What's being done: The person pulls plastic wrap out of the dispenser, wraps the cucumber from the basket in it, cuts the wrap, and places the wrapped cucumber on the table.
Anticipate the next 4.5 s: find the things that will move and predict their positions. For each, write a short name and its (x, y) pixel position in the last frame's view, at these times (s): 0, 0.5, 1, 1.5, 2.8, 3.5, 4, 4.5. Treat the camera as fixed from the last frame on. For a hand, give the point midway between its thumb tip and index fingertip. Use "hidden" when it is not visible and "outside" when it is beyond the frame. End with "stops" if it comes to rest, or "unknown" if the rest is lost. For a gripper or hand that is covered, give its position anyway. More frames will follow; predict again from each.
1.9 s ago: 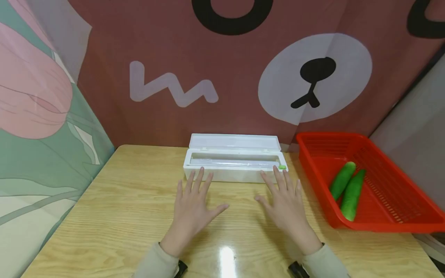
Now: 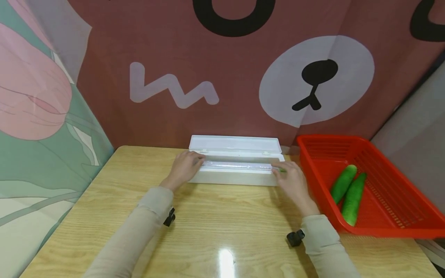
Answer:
left hand: (207, 159) (209, 162) (206, 158) (205, 156) (204, 153) stops
right hand: (274, 167) (275, 169) (274, 168) (274, 164) (273, 160) (274, 160) (275, 157) (275, 153)

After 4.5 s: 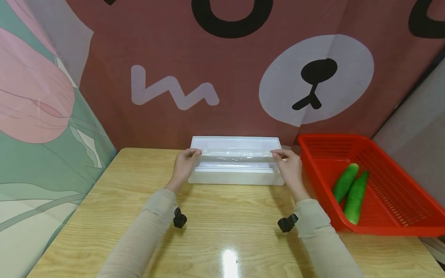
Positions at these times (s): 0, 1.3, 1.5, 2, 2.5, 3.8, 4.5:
clear plastic wrap: (236, 159) (236, 156) (235, 155) (235, 154) (235, 152) (236, 149) (236, 146)
left hand: (202, 151) (200, 148) (199, 147) (199, 145) (199, 142) (197, 136) (196, 132)
right hand: (276, 153) (276, 143) (277, 142) (277, 140) (277, 136) (277, 129) (279, 125)

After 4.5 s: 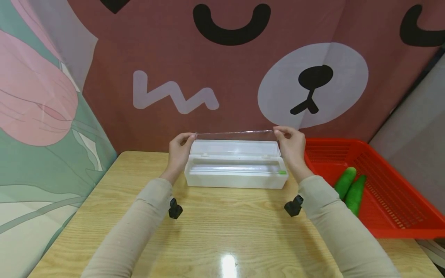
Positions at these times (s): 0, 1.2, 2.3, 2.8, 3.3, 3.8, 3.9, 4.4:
clear plastic wrap: (235, 149) (237, 145) (237, 141) (237, 139) (237, 137) stops
left hand: (197, 135) (197, 126) (195, 117) (194, 114) (194, 110) (192, 108) stops
right hand: (278, 129) (283, 121) (284, 113) (285, 109) (286, 105) (287, 101) stops

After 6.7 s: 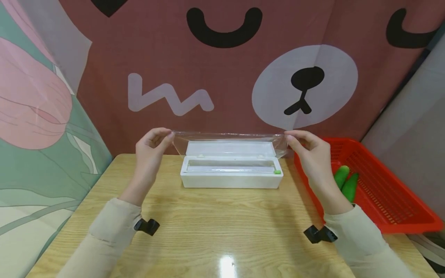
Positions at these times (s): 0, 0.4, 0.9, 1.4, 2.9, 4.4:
clear plastic wrap: (231, 149) (230, 162) (231, 177) (231, 192) (232, 206) (233, 208)
left hand: (174, 133) (175, 153) (178, 176) (182, 199) (190, 237) (189, 232)
right hand: (289, 134) (285, 156) (283, 185) (284, 210) (280, 242) (282, 237)

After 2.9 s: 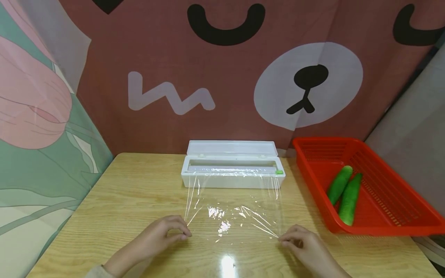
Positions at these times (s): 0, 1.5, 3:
left hand: (191, 239) (189, 233) (190, 207)
right hand: (282, 243) (284, 239) (316, 177)

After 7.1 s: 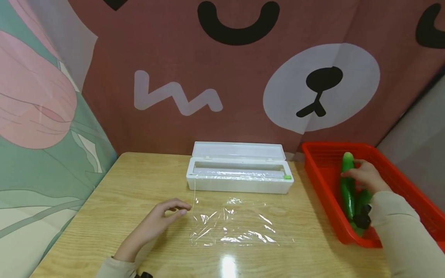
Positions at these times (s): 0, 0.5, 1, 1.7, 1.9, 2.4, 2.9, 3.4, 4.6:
green cucumber with a pale tip: (348, 186) (350, 175) (348, 167) (338, 164) (331, 166) (317, 171) (298, 181) (275, 191) (237, 204)
right hand: (352, 167) (353, 155) (352, 146) (333, 140) (326, 142) (310, 149) (293, 163) (270, 177) (240, 205)

